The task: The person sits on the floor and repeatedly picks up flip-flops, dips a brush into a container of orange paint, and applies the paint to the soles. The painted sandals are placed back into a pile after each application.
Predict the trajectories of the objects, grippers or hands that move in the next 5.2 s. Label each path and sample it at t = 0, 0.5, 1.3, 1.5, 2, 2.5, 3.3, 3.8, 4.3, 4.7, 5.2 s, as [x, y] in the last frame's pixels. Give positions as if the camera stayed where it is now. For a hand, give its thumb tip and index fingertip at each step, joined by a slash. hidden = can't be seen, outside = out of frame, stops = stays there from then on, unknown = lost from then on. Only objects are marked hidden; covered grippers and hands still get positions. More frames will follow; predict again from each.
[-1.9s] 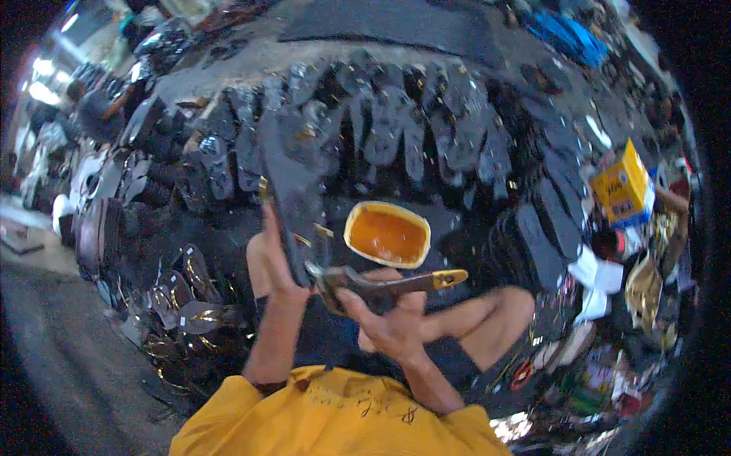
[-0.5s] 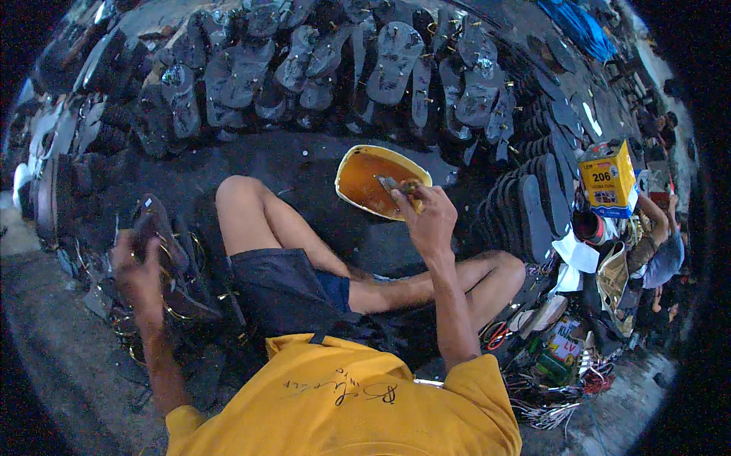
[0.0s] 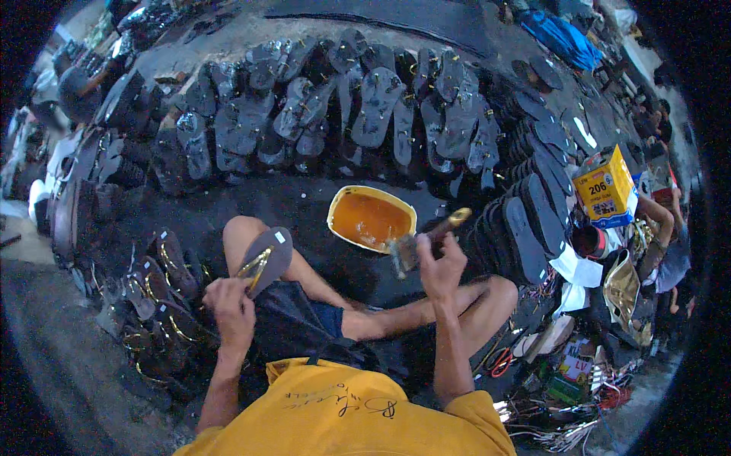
paintbrush with brown and yellow handle: [427, 241] [464, 203] [391, 237] [401, 225] [438, 255] [466, 224] [409, 216] [431, 248] [462, 209] [441, 187] [396, 236]
dark flip-flop with gold straps: [258, 268] [302, 244] [320, 206] [321, 207] [362, 127] [394, 44] hidden hidden hidden hidden hidden
dark flip-flop with gold straps: hidden hidden hidden hidden hidden hidden [227, 334] [265, 283] [303, 248] [333, 248] [314, 202]
left hand: [246, 299]/[241, 275] [276, 254]/[306, 245] [275, 220]/[309, 205] [274, 228]/[319, 214] [281, 130]/[307, 112] [353, 46]/[364, 55] [238, 348]/[211, 327] [252, 309]/[245, 303] [286, 273]/[302, 264] [307, 275]/[329, 261] [283, 230]/[312, 210]
right hand: [425, 238]/[431, 238] [449, 195]/[452, 188] [356, 243]/[373, 231] [350, 233]/[371, 217] [398, 259]/[414, 250] [453, 212]/[453, 218] [401, 221]/[412, 214] [433, 241]/[440, 241] [451, 206]/[453, 196] [400, 186]/[413, 184] [351, 243]/[363, 234]

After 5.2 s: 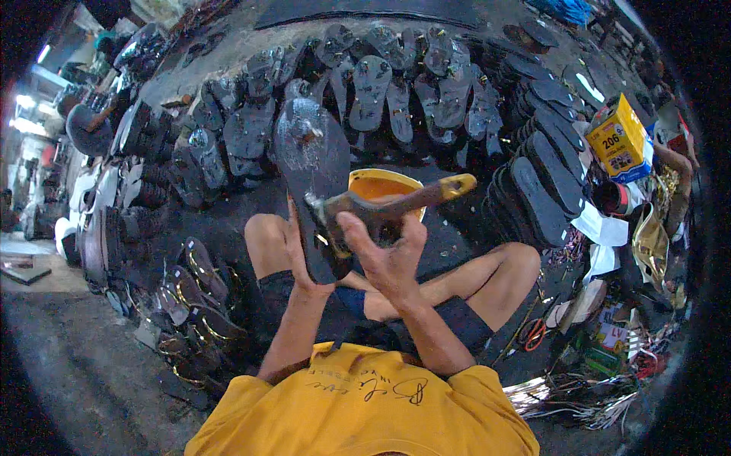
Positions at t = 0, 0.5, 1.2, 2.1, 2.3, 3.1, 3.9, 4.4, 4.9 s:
paintbrush with brown and yellow handle: [391, 206] [384, 235] [472, 210] [412, 194] [443, 186] [459, 164] [384, 217] [419, 182] [475, 207]
dark flip-flop with gold straps: [314, 188] [305, 178] [186, 91] [262, 76] stops
dark flip-flop with gold straps: [203, 268] [203, 268] [203, 268] [203, 266] [199, 264] [328, 225] [317, 192] [312, 189] [156, 90]
left hand: [290, 219]/[316, 197] [294, 218]/[319, 201] [170, 104]/[178, 95] [215, 272]/[200, 271] [211, 279]/[200, 273] [315, 242]/[328, 223] [292, 217]/[321, 200] [308, 209]/[327, 190] [136, 95]/[148, 82]
right hand: [347, 217]/[360, 209] [344, 219]/[364, 203] [454, 206]/[465, 209] [408, 199]/[416, 193] [433, 185]/[442, 185] [439, 157]/[444, 147] [354, 221]/[372, 201] [379, 189]/[393, 181] [454, 207]/[467, 212]

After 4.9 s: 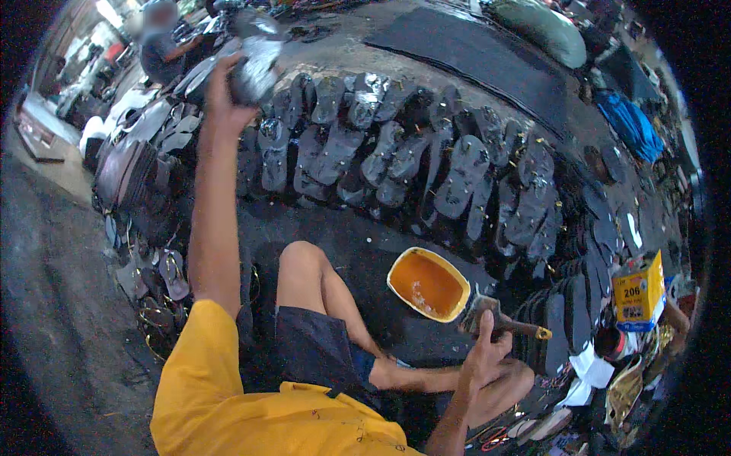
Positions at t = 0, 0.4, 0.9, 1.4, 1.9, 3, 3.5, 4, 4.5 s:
paintbrush with brown and yellow handle: [504, 323] [502, 313] [538, 328] [478, 291] [503, 303] [471, 258] [479, 300] [466, 316] [441, 353]
dark flip-flop with gold straps: [256, 59] [268, 112] [289, 102] [289, 102] [289, 102] [289, 102] [289, 102] [289, 102] hidden
dark flip-flop with gold straps: hidden hidden [128, 251] [146, 271] [164, 217] [375, 291] [360, 257] [359, 236] [310, 195]
left hand: [237, 57]/[254, 49] [266, 110]/[277, 114] [138, 271]/[124, 267] [152, 281]/[146, 279] [144, 262]/[143, 251] [362, 309]/[382, 298] [344, 287]/[376, 280] [341, 275]/[378, 273] [284, 220]/[311, 206]
right hand: [488, 317]/[495, 322] [485, 308]/[492, 315] [516, 338]/[543, 323] [468, 293]/[477, 292] [493, 301]/[496, 301] [445, 261]/[454, 258] [451, 294]/[459, 292] [405, 323]/[431, 310] [413, 351]/[430, 335]

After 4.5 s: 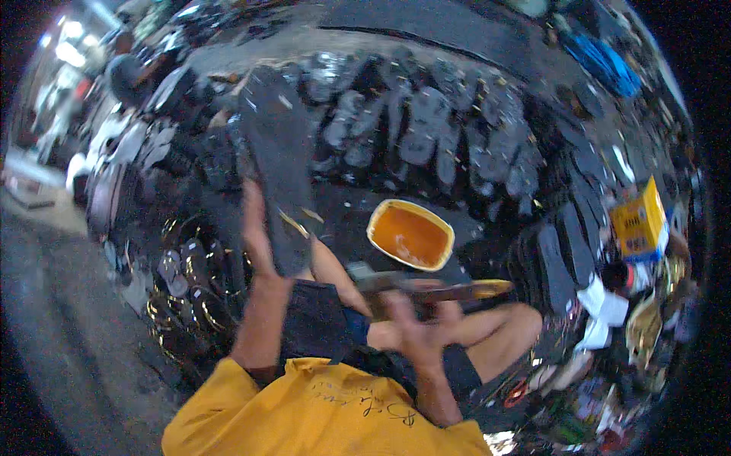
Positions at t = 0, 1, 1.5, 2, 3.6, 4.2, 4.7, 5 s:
paintbrush with brown and yellow handle: [428, 293] [535, 261] [526, 249] [533, 236] [487, 243] [493, 262] [499, 188] [463, 192]
dark flip-flop with gold straps: [281, 169] [324, 106] stops
dark flip-flop with gold straps: hidden [185, 336] [187, 334] [194, 328] [233, 237] [325, 226] [378, 260] [373, 250]
left hand: [252, 187]/[275, 170] [137, 303]/[131, 304] [167, 311]/[162, 315] [170, 303]/[167, 309] [231, 271]/[227, 253] [306, 265]/[306, 245] [355, 272]/[372, 254] [352, 271]/[368, 254]
right hand: [398, 294]/[413, 276] [511, 275]/[539, 257] [512, 242]/[524, 231] [516, 238]/[525, 227] [483, 240]/[488, 238] [491, 255]/[493, 253] [442, 181]/[452, 179] [432, 191]/[441, 193]

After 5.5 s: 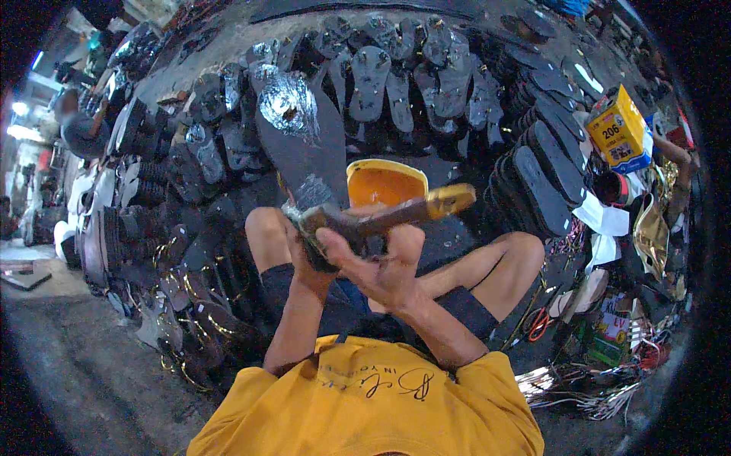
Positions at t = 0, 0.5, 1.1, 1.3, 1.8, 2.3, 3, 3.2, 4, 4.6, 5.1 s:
paintbrush with brown and yellow handle: [379, 219] [404, 221] [509, 192] [493, 209] [449, 181] [466, 180] [421, 127] [409, 183] [388, 225] [494, 217] [539, 231]
dark flip-flop with gold straps: [302, 169] [298, 166] [195, 91] [317, 77] [355, 78] stops
dark flip-flop with gold straps: hidden hidden hidden hidden [202, 273] [282, 250] [348, 215] [339, 208] [306, 166] [289, 96] [418, 83]
left hand: [292, 211]/[323, 192] [315, 199]/[321, 191] [187, 109]/[215, 93] [285, 82]/[304, 76] [206, 259]/[196, 242] [272, 291]/[264, 267] [327, 242]/[343, 225] [329, 239]/[344, 219] [298, 211]/[330, 194] [285, 109]/[300, 94] [394, 143]/[398, 135]
right hand: [338, 224]/[359, 200] [370, 214]/[381, 198] [487, 182]/[496, 187] [483, 197]/[484, 211] [434, 185]/[446, 179] [455, 183]/[463, 179] [396, 136]/[406, 135] [373, 179]/[390, 170] [351, 220]/[368, 206] [456, 217]/[465, 215] [511, 230]/[530, 223]

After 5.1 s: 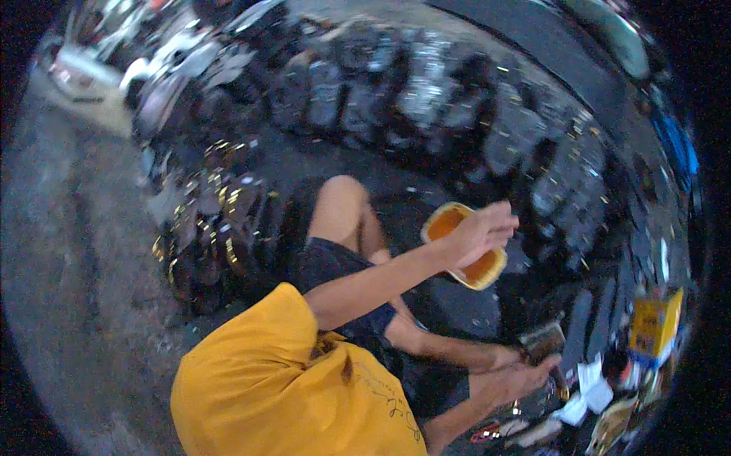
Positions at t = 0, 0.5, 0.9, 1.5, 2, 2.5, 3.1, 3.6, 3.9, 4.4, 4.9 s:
paintbrush with brown and yellow handle: [552, 363] [558, 300] [511, 269] [504, 294] [516, 299] [539, 244] [466, 293] [495, 279] [450, 305] [527, 319] [540, 293]
dark flip-flop with gold straps: hidden [160, 180] [170, 170] [339, 248] [367, 222] [421, 244] [426, 205] [431, 202] [392, 167] [360, 85] hidden
left hand: [501, 212]/[505, 204] [177, 187]/[169, 188] [174, 179]/[167, 178] [317, 273]/[322, 250] [340, 240]/[355, 234] [378, 254]/[410, 252] [378, 208]/[421, 208] [389, 207]/[430, 211] [335, 156]/[367, 148] [339, 84]/[351, 86] [224, 163]/[223, 159]
right hand: [533, 347]/[549, 350] [526, 298]/[545, 286] [500, 265]/[511, 262] [510, 289]/[514, 291] [522, 289]/[520, 286] [506, 231]/[513, 234] [437, 265]/[457, 260] [464, 259]/[484, 255] [436, 297]/[458, 291] [522, 306]/[525, 326] [524, 291]/[533, 297]

